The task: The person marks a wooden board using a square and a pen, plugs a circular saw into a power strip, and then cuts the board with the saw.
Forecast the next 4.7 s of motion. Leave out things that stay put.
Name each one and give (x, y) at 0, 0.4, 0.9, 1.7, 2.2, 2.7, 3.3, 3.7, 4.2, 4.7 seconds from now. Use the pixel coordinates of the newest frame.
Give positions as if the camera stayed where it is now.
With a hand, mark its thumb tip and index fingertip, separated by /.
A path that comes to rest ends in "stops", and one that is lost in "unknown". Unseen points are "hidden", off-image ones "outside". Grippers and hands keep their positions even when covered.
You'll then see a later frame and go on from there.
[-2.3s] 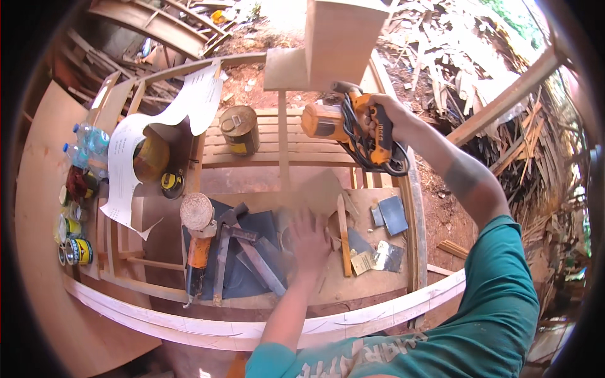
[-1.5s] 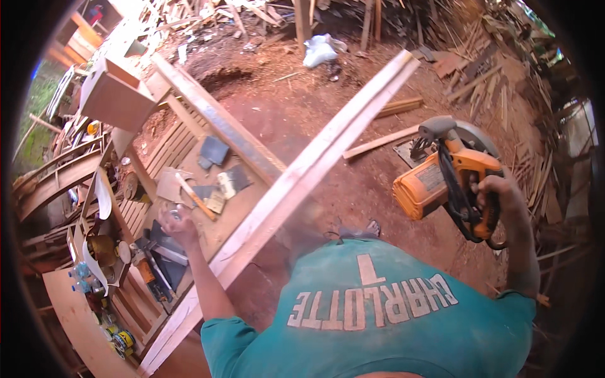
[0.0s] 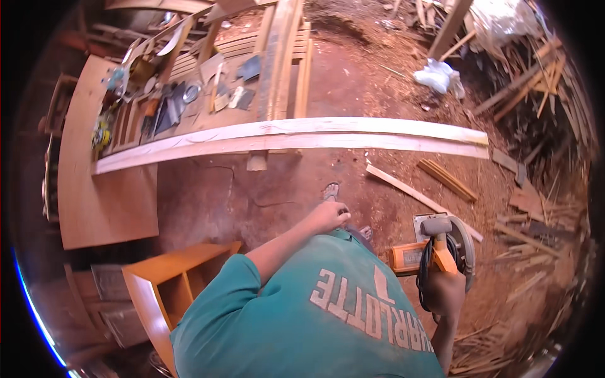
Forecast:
orange circular saw: (435, 255) (357, 145) (207, 73) (219, 76) (237, 77) stops
black saw power cord with plug: (424, 269) (389, 179) (223, 85) (230, 68) (253, 88) (258, 92) (266, 89) (255, 95) (265, 87) (262, 92)
left hand: (347, 215)/(345, 212) (300, 196)/(302, 192) (209, 158)/(217, 157) (246, 105)/(254, 107) (254, 91)/(260, 94) (255, 91)/(260, 93) (262, 96)/(268, 98) (246, 103)/(254, 108) (249, 92)/(253, 91) (250, 88)/(252, 85)
right hand: (437, 276)/(436, 269) (419, 192)/(416, 180) (227, 74)/(230, 72) (243, 82)/(244, 72) (273, 89)/(274, 93) (268, 83)/(270, 87) (265, 91)/(266, 94) (258, 100)/(260, 100) (257, 95)/(261, 100) (260, 104)/(262, 109)

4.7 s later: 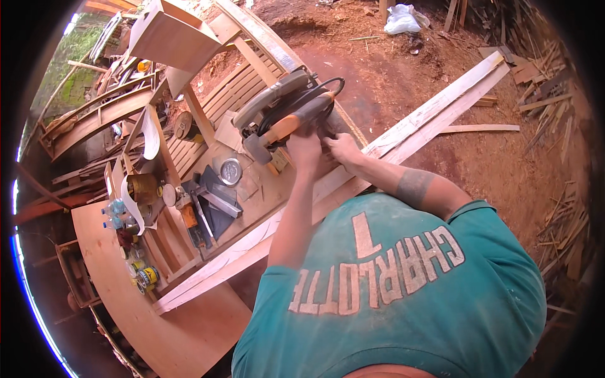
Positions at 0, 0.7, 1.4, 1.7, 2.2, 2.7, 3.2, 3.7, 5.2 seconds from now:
black saw power cord with plug: (320, 123) (313, 131) (310, 132) (305, 134) (360, 121) (359, 209) (364, 181) (406, 171) (363, 194)
left hand: (313, 124)/(307, 121) (290, 155)/(296, 153) (285, 155)/(293, 153) (253, 163)/(258, 164) (363, 163)/(356, 144) (276, 164)/(288, 161) (319, 147)/(326, 135) (288, 163)/(290, 164) (291, 168)/(295, 165)
right hand: (321, 136)/(323, 140) (328, 98)/(305, 112) (307, 119)/(308, 120) (321, 126)/(318, 128) (346, 63)/(338, 73) (389, 172)/(385, 178) (358, 92)/(341, 109) (418, 145)/(412, 147) (401, 160)/(395, 164)

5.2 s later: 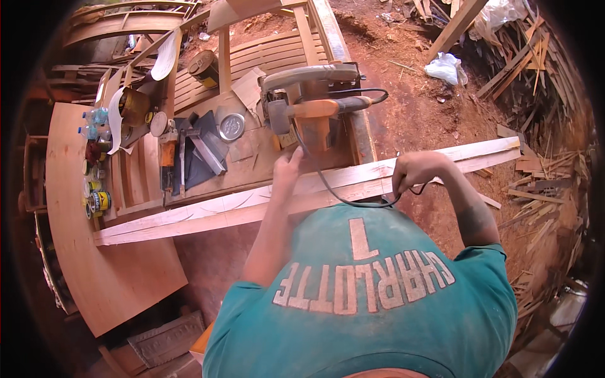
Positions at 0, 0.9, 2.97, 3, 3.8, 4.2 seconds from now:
black saw power cord with plug: (354, 203) (436, 145) (402, 152) (398, 155) (386, 287) (449, 277)
left hand: (295, 149)/(299, 148) (395, 188)/(400, 172) (496, 271)/(486, 271) (491, 280)/(482, 281) (416, 243)/(424, 233) (435, 353)/(438, 350)
right hand: (404, 187)/(396, 188) (427, 88)/(421, 84) (470, 280)/(455, 275) (471, 286)/(460, 276) (407, 363)/(407, 362) (442, 364)/(443, 359)

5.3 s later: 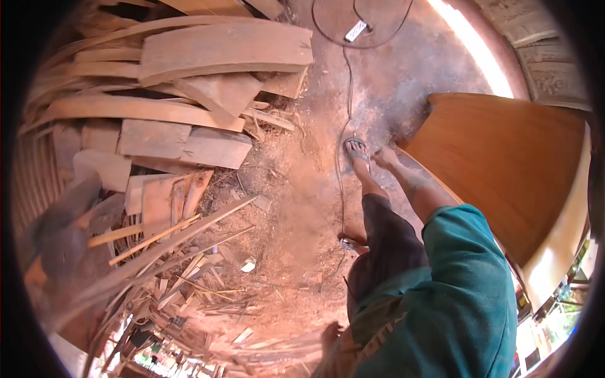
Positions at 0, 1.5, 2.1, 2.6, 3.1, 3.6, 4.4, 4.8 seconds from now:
black saw power cord with plug: hidden hidden (418, 282) (418, 282) (418, 282) (418, 282) (423, 277) (438, 295)
white and black power strip: (355, 31) (355, 31) (417, 178) (430, 267) (401, 312) stops
left hand: (332, 322)/(334, 317) (303, 270)/(302, 267) (238, 263)/(238, 257) (268, 272)/(274, 265) (345, 311)/(343, 303) (413, 312)/(413, 305) (417, 315)/(418, 312) (417, 311)/(419, 307)
right hand: (371, 157)/(375, 160) (333, 94)/(332, 96) (365, 217)/(364, 215) (397, 308)/(395, 304) (341, 323)/(339, 321) (354, 323)/(351, 322) (407, 279)/(403, 278) (427, 300)/(426, 297)

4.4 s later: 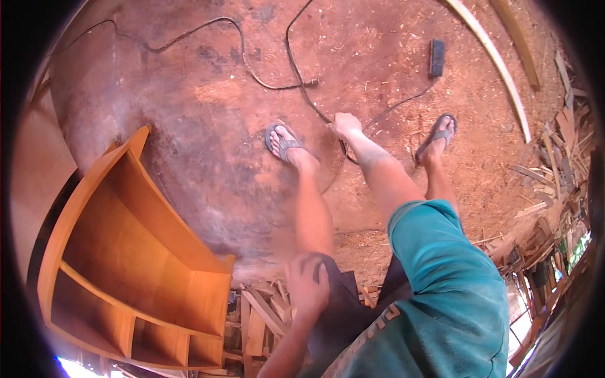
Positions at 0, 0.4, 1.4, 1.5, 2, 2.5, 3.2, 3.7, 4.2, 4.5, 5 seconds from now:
black saw power cord with plug: (304, 90) (299, 47) (458, 37) (474, 47) (494, 56) (505, 51) (524, 61) hidden hidden hidden hidden
white and black power strip: (437, 58) (437, 58) (436, 58) (426, 57) (444, 74) (463, 90) (465, 94) (491, 83) (491, 83) (491, 83) hidden
left hand: (320, 266)/(316, 258) (327, 233)/(320, 222) (435, 67)/(417, 65) (436, 60)/(413, 55) (455, 74)/(443, 67) (486, 92)/(475, 85) (498, 102)/(489, 95) (379, 184)/(361, 175) (156, 260)/(157, 244) (79, 235)/(81, 215) unknown
right hand: (332, 125)/(337, 126) (305, 166)/(305, 157) (488, 121)/(477, 120) (491, 126)/(481, 123) (497, 111)/(490, 105) (498, 116)/(495, 108) (506, 124)/(505, 119) (482, 173)/(481, 167) (496, 227)/(493, 200) unknown

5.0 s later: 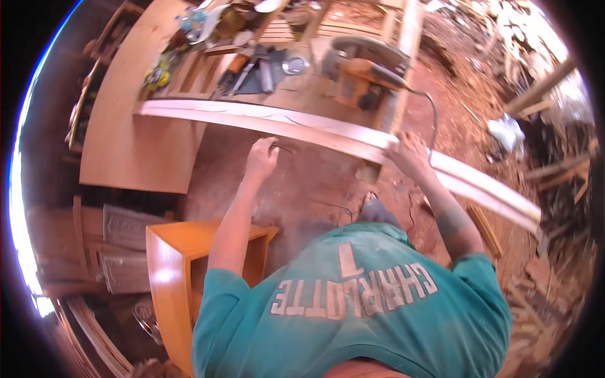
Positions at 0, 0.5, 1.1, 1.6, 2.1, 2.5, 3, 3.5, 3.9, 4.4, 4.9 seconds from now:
long pale marked wooden board: (326, 132) (304, 129) (304, 133) (334, 145) (329, 144) (330, 145) (332, 144) (331, 143) (344, 135) (355, 132) (357, 130)
left hand: (277, 150)/(276, 142) (296, 120)/(286, 112) (277, 139)/(281, 119) (269, 138)/(277, 122) (266, 136)/(275, 120) (264, 136)/(274, 121) (266, 135)/(275, 121) (268, 136)/(275, 121) (278, 129)/(284, 117) (285, 122)/(289, 111) (282, 119)/(289, 104)
right hand: (387, 153)/(398, 136) (398, 157)/(405, 141) (402, 167)/(405, 146) (396, 175)/(400, 156) (393, 175)/(397, 158) (398, 173)/(400, 161) (397, 174)/(403, 164) (397, 171)/(404, 164) (413, 164)/(420, 159) (419, 161)/(425, 156) (403, 155)/(408, 149)

